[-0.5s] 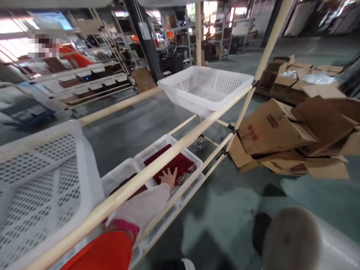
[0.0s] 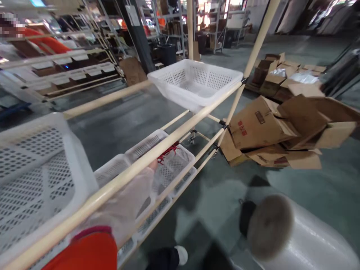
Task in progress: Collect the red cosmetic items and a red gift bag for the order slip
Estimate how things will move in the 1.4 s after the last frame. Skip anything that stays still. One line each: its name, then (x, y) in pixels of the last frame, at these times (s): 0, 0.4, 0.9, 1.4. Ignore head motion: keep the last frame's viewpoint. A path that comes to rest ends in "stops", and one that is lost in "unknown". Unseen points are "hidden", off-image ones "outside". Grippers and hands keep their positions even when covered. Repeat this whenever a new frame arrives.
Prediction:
red gift bag: (175, 205) outside hidden hidden

